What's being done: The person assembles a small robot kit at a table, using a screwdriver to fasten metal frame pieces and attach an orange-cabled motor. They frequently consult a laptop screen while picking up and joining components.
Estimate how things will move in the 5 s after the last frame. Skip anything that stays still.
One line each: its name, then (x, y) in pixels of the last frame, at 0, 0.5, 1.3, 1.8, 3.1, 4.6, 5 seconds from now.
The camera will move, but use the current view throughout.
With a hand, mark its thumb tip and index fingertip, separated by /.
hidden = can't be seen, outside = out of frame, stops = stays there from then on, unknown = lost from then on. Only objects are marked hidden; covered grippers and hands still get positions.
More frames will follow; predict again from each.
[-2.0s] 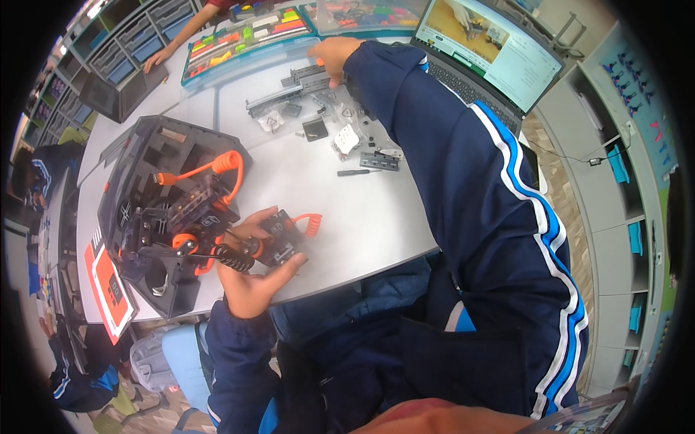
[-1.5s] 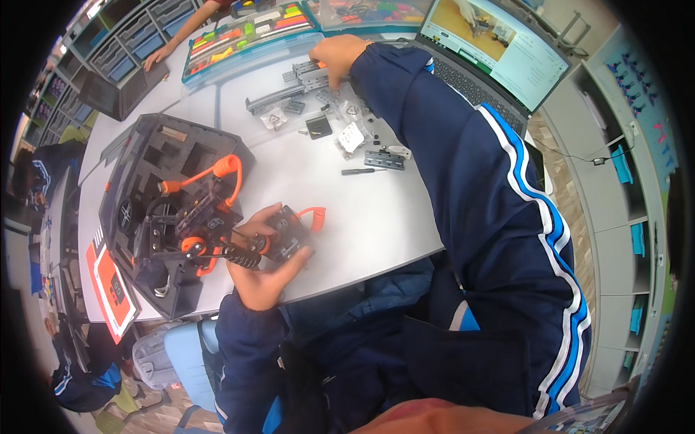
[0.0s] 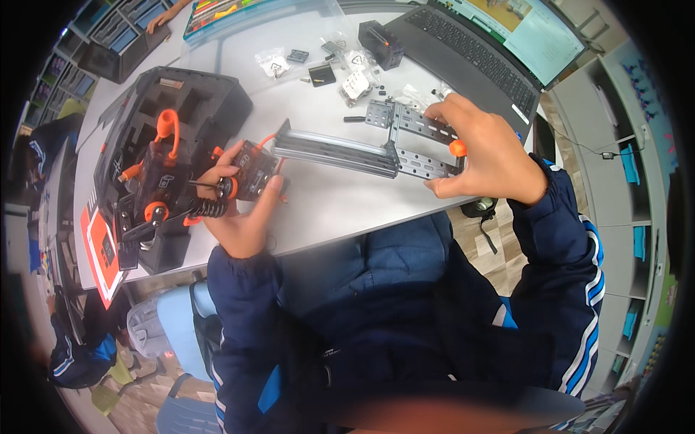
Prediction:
black motor assembly with orange coiled cables: (185, 190) (185, 186) (183, 184) (174, 195) (189, 236) (226, 188) (252, 187)
gray perforated metal frame: (386, 152) (385, 181) (361, 188) (356, 180) (319, 166) (341, 151) (341, 151)
orange screwdriver with yellow cap: (457, 149) (445, 167) (418, 169) (419, 172) (395, 178) (431, 113) (429, 118)
left hand: (277, 181)/(232, 168) (274, 172)/(230, 162) (267, 173)/(224, 164) (259, 171)/(215, 164) (311, 239)/(253, 213) (342, 209)/(298, 178) (354, 212)/(323, 190)
right hand: (437, 177)/(435, 117) (439, 199)/(422, 146) (414, 195)/(395, 148) (406, 199)/(397, 146) (367, 173)/(378, 157) (388, 121)/(385, 113) (394, 130)/(395, 120)

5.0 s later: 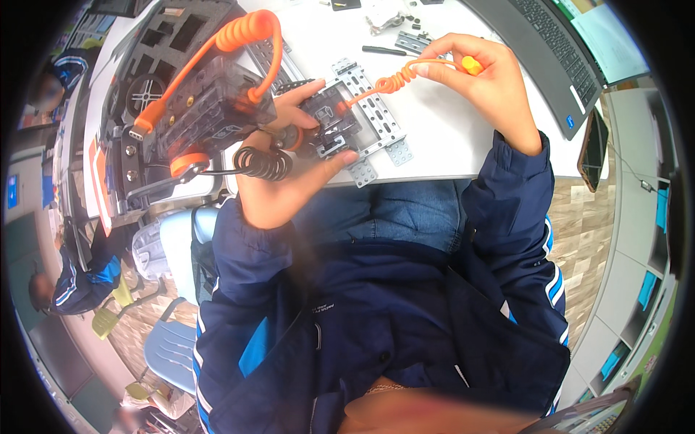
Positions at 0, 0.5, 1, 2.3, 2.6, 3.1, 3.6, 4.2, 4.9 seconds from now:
black motor assembly with orange coiled cables: (233, 117) (255, 129) (247, 139) (256, 141) (253, 143) stops
orange screwdriver with yellow cap: (469, 65) (455, 76) (476, 20) (494, 18) stops
right hand: (422, 69)/(425, 59) (429, 76)/(430, 67) (459, 7)/(462, 6) (491, 12)/(500, 9) (489, 12)/(498, 8) (491, 10)/(500, 13) (489, 9)/(501, 17) (485, 14)/(496, 10) (485, 14)/(496, 9)

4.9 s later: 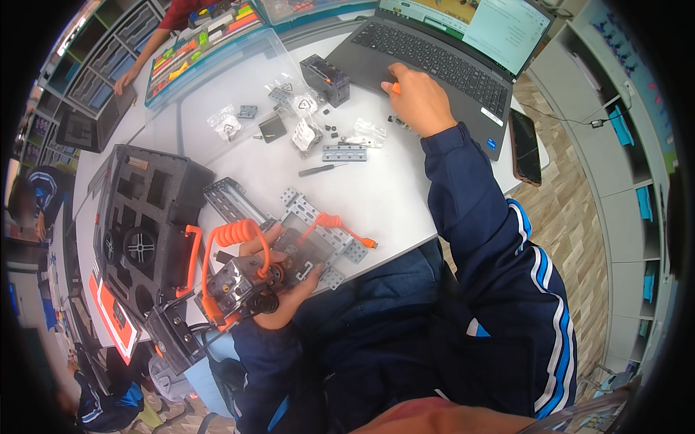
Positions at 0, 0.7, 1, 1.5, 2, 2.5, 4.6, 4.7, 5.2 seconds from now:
black motor assembly with orange coiled cables: (244, 281) (244, 281) (244, 282) (246, 281) (245, 282) (245, 282) (249, 272) (249, 267) (230, 269)
orange screwdriver with yellow cap: (395, 88) (396, 88) (396, 87) (397, 87) (397, 87) hidden (403, 86) (410, 128) (384, 245)

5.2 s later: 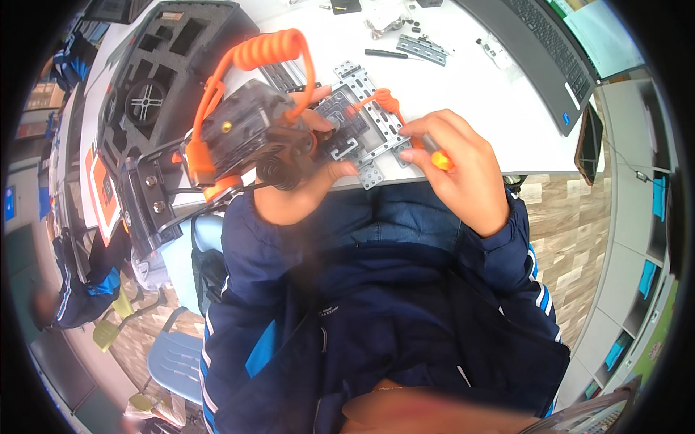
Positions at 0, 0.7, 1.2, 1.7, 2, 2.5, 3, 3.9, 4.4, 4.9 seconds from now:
black motor assembly with orange coiled cables: (250, 130) (210, 133) (212, 143) (217, 156) (217, 156) (217, 159) (219, 160) (215, 153) (215, 153) (236, 148)
gray perforated metal frame: (347, 92) (337, 107) (326, 109) (329, 99) (323, 98) (326, 99) (328, 98) (328, 100) (329, 98) (324, 88)
orange screwdriver with yellow cap: (441, 161) (434, 148) (418, 169) (421, 172) (425, 169) (433, 165) (433, 164) (432, 165) (430, 165) (410, 170)
left hand: (362, 169)/(324, 123) (325, 149)/(279, 123) (309, 163)/(265, 138) (313, 166)/(268, 145) (314, 163)/(268, 142) (316, 164)/(270, 146) (316, 168)/(271, 148) (311, 155)/(264, 138) (311, 154)/(265, 137) (305, 160)/(263, 142)
right hand: (414, 156)/(416, 136) (407, 145)/(411, 137) (409, 153)/(402, 146) (390, 149)/(397, 143) (389, 150)/(396, 141) (386, 149)/(397, 140) (385, 147)/(396, 138) (381, 149)/(393, 140) (380, 148)/(392, 141) (374, 156)/(382, 148)

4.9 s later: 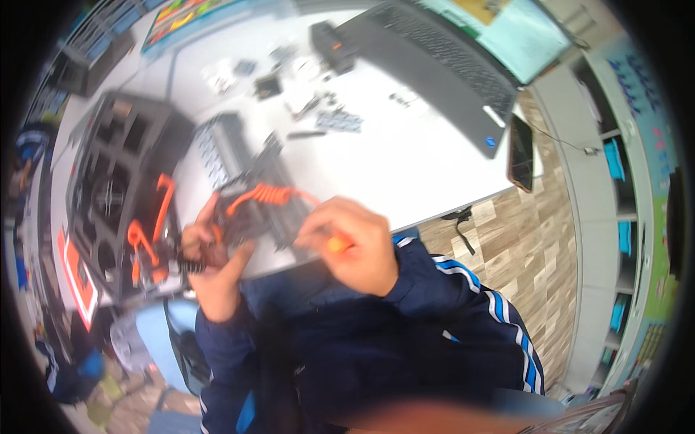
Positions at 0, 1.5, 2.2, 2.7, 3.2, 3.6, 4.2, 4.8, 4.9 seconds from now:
orange screwdriver with yellow cap: (338, 243) (421, 80) (412, 86) (414, 87) (414, 87) (412, 87) stops
right hand: (305, 237)/(309, 230) (416, 74)/(429, 75) (406, 77)/(418, 70) (407, 76)/(419, 70) (406, 77)/(419, 74) (401, 77)/(413, 72) stops

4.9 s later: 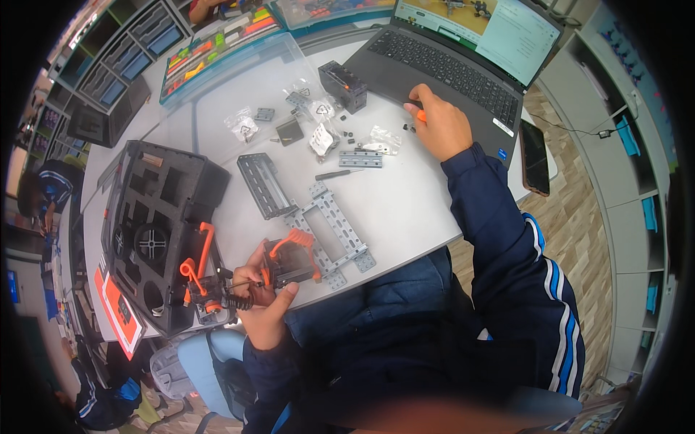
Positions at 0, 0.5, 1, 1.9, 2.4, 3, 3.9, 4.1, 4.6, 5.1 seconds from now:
orange screwdriver with yellow cap: (420, 115) (421, 115) (421, 115) (423, 115) (424, 114) (424, 114) (427, 112) (427, 112) (436, 105) (404, 232)
right hand: (409, 107)/(417, 100) (409, 107)/(417, 99) (409, 107)/(417, 99) (411, 108)/(419, 100) (412, 106)/(421, 100) (413, 105)/(422, 101) (416, 104)/(426, 99) (418, 103)/(428, 99) (422, 95)/(430, 88) (372, 229)/(366, 216)

